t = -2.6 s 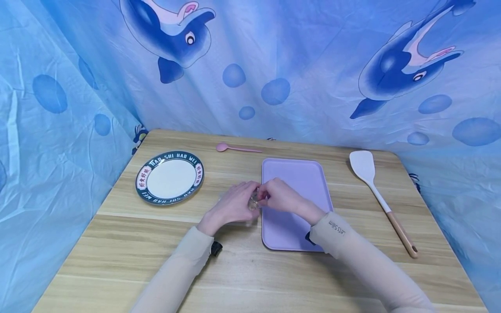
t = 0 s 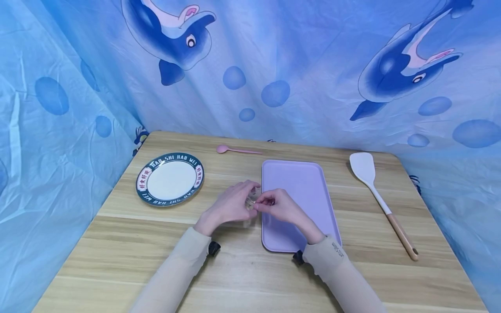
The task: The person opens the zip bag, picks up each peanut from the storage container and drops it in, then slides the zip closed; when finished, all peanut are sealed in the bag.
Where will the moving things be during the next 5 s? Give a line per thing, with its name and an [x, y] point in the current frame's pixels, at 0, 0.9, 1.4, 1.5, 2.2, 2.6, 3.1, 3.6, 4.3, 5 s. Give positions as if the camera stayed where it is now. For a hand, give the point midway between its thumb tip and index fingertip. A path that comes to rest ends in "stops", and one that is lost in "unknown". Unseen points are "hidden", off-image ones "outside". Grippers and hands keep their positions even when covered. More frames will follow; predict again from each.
clear zip bag of peanuts: [250, 207] [246, 213] [246, 216] [247, 217] [246, 219] stops
left hand: [254, 200] [250, 190] [247, 190] [247, 192] [246, 198] [245, 197] [250, 199] stops
right hand: [251, 209] [255, 206] [258, 205] [259, 205] [262, 202] [263, 200] [261, 199] [260, 198] [256, 196] [254, 199]

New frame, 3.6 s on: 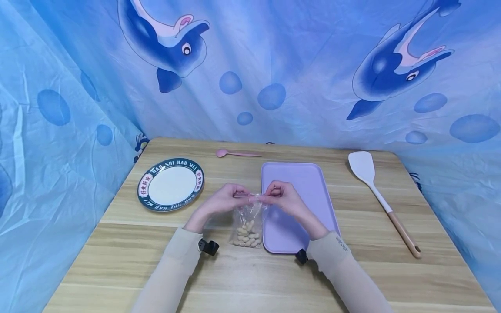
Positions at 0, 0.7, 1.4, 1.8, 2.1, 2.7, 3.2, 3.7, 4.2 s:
left hand: [249, 201] [249, 202] [249, 202] [249, 202] [249, 202] [246, 203] [241, 200] [234, 198] [230, 198]

